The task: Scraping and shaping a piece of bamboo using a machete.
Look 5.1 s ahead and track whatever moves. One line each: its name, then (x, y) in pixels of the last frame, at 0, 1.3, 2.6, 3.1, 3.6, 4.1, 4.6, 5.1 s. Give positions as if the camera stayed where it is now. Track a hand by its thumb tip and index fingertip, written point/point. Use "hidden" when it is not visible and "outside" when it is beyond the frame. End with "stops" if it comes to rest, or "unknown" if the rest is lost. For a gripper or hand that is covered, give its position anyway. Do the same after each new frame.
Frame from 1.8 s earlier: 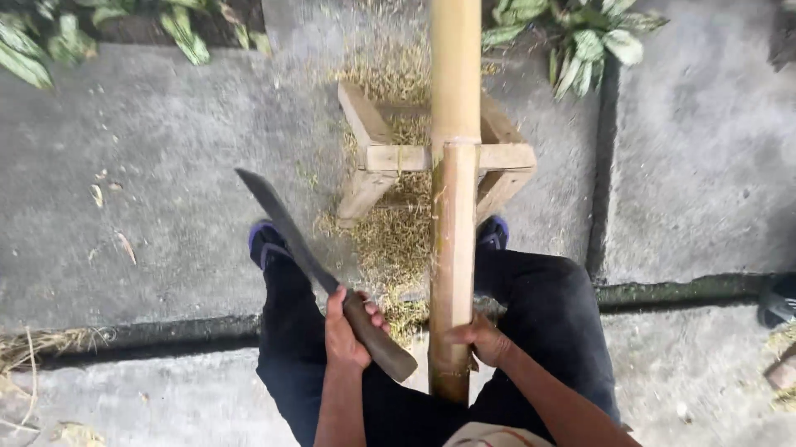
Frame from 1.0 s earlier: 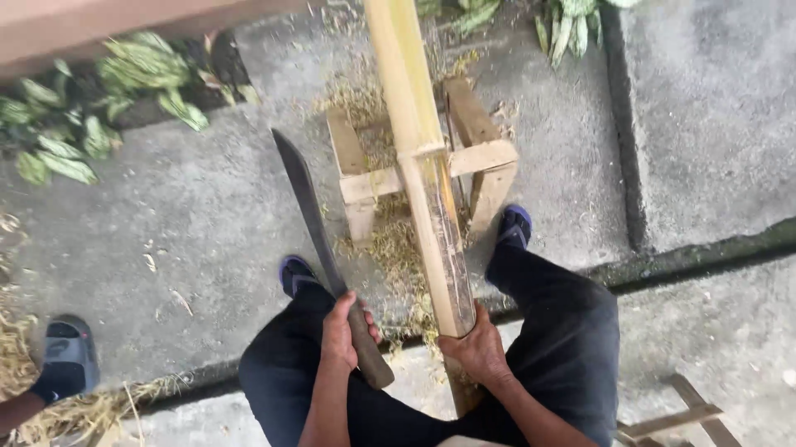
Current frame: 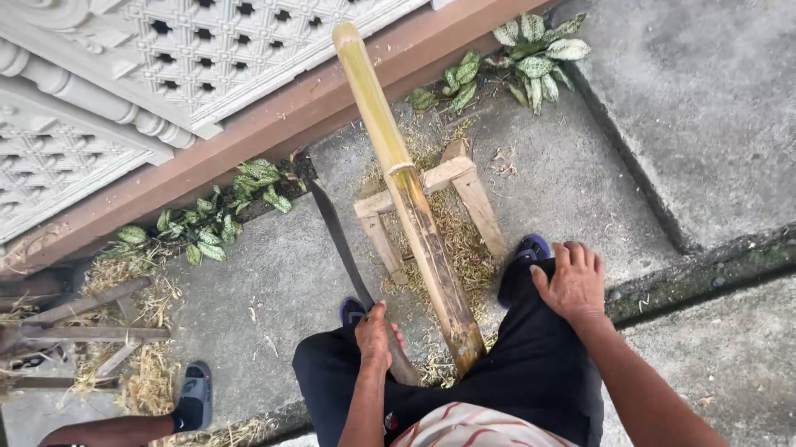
machete with wooden handle: (357, 281) (379, 281) (367, 272) (374, 274) (377, 278) (376, 248) (369, 200) (362, 201)
left hand: (383, 303)/(383, 315) (406, 308)/(404, 319) (393, 301)/(393, 305) (401, 309)/(399, 305) (402, 308)/(400, 302) (379, 272)/(389, 288) (364, 203)/(359, 214) (364, 199)/(350, 213)
right hand: (533, 271)/(557, 245) (529, 271)/(545, 247) (520, 268)/(534, 249) (515, 267)/(529, 249) (516, 269)/(528, 252) (491, 251)/(497, 239) (431, 161)/(437, 139) (431, 172)/(446, 153)

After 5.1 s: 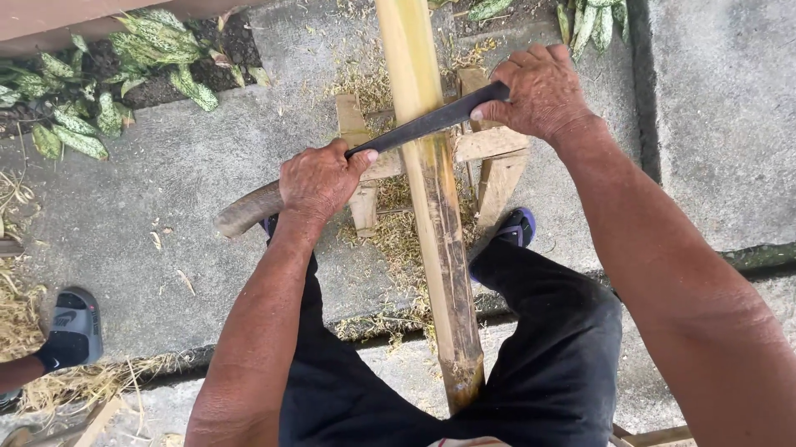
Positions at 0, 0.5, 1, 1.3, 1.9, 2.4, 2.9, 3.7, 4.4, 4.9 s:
machete with wooden handle: (367, 150) (378, 140) (380, 141) (380, 146) (380, 149) (382, 144) (390, 210) (416, 328) (382, 133) (409, 295)
left hand: (375, 154)/(346, 166) (380, 149)/(353, 156) (380, 150)/(359, 162) (381, 151)/(356, 165) (383, 153)/(358, 167) (383, 153)/(355, 163) (388, 219)/(360, 230) (421, 332)/(393, 330) (386, 143)/(362, 153) (415, 301)/(387, 304)
right hand: (478, 123)/(502, 93) (472, 118)/(503, 88) (475, 115)/(502, 92) (474, 130)/(504, 113) (476, 135)/(507, 113) (474, 129)/(505, 103) (471, 187)/(508, 166) (502, 315)/(524, 285) (474, 116)/(505, 86) (495, 289)/(528, 264)

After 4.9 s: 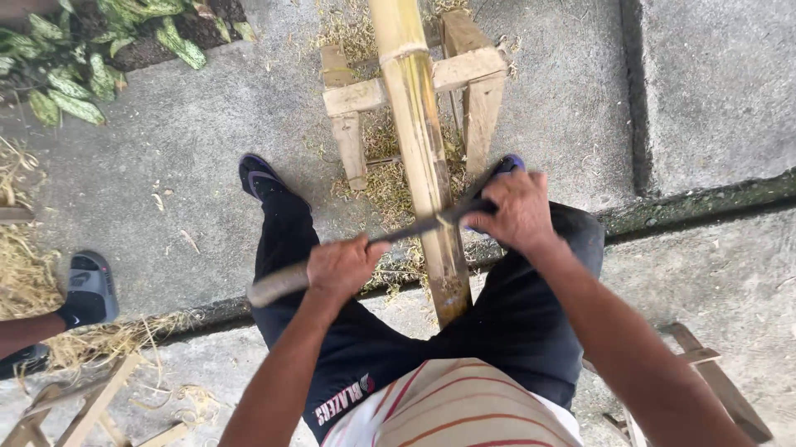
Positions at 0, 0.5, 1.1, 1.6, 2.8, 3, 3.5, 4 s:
machete with wooden handle: (383, 241) (368, 180) (364, 197) (372, 218) (342, 101) (360, 160) (370, 186) (376, 228)
left hand: (389, 245)/(364, 255) (371, 185)/(350, 199) (365, 186)/(343, 202) (377, 212)/(355, 226) (348, 109)/(325, 124) (366, 162)/(341, 178) (377, 200)/(352, 211) (385, 247)/(360, 253)
right hand: (460, 227)/(489, 203) (447, 164)/(471, 138) (440, 167)/(469, 149) (457, 191)/(483, 166) (429, 79)/(458, 54) (442, 135)/(475, 109) (451, 173)/(481, 147) (459, 225)/(486, 202)

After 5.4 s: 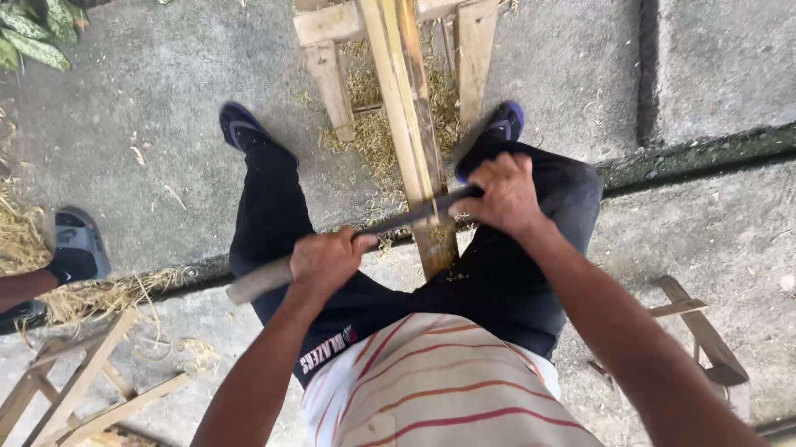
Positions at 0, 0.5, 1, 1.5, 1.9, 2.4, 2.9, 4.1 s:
machete with wooden handle: (366, 232) (357, 252) (335, 91) (323, 32) (323, 44) (345, 148) (313, 15) (323, 54)
left hand: (369, 234)/(347, 240) (366, 248)/(341, 255) (338, 92)/(322, 106) (327, 40)/(314, 59) (326, 51)/(317, 65) (349, 146)/(330, 171) (323, 27)/(303, 42) (327, 69)/(314, 82)
right hand: (451, 211)/(473, 183) (446, 220)/(473, 192) (420, 48)/(445, 12) outside outside (432, 115)/(463, 96) outside (402, 10)/outside

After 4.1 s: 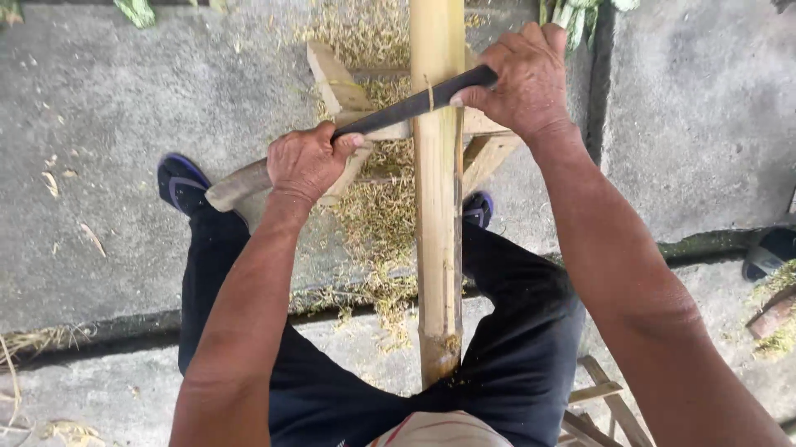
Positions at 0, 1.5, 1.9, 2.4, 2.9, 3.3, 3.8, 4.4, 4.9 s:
machete with wooden handle: (359, 128) (368, 253) (373, 193) (365, 183) (376, 266) (377, 242) (384, 298) (380, 235) (376, 260)
left hand: (363, 145)/(336, 145) (383, 265)/(347, 272) (381, 208)/(348, 214) (365, 203)/(338, 213) (377, 269)/(352, 276) (389, 251)/(354, 260) (389, 296)/(359, 300) (382, 249)/(352, 253) (380, 273)/(349, 277)
right hand: (457, 113)/(485, 88) (469, 251)/(497, 228) (472, 187)/(500, 169) (457, 174)/(486, 154) (460, 258)/(486, 234) (471, 238)/(503, 216) (472, 285)/(497, 262) (463, 234)/(491, 214) (465, 262)/(491, 240)

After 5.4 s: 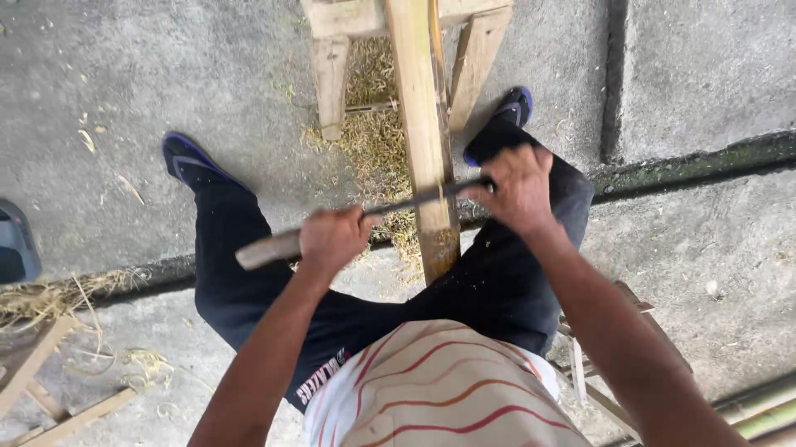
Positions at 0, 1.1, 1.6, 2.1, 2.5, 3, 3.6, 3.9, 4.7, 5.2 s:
machete with wooden handle: (376, 212) (371, 232) (363, 221) (364, 190) (368, 183) (375, 186) (264, 167) (278, 239) (315, 190) (306, 211)
bamboo pole: (413, 27) (413, 27) (413, 27) (413, 27) (413, 27) (413, 27) (413, 27) outside outside outside
left hand: (379, 220)/(352, 228) (377, 228)/(350, 238) (369, 222)/(342, 227) (376, 205)/(347, 214) (373, 198)/(346, 205) (376, 196)/(350, 206) (287, 200)/(288, 217) (295, 263)/(292, 275) (360, 282)/(336, 263) (334, 300)/(309, 294)
right hand: (459, 195)/(486, 173) (459, 205)/(484, 179) (453, 198)/(477, 174) (458, 188)/(482, 162) (455, 183)/(480, 160) (452, 175)/(479, 149) (430, 159)/(480, 103) (406, 155)/(459, 108) (421, 186)/(430, 135) (392, 67)/(398, 9)

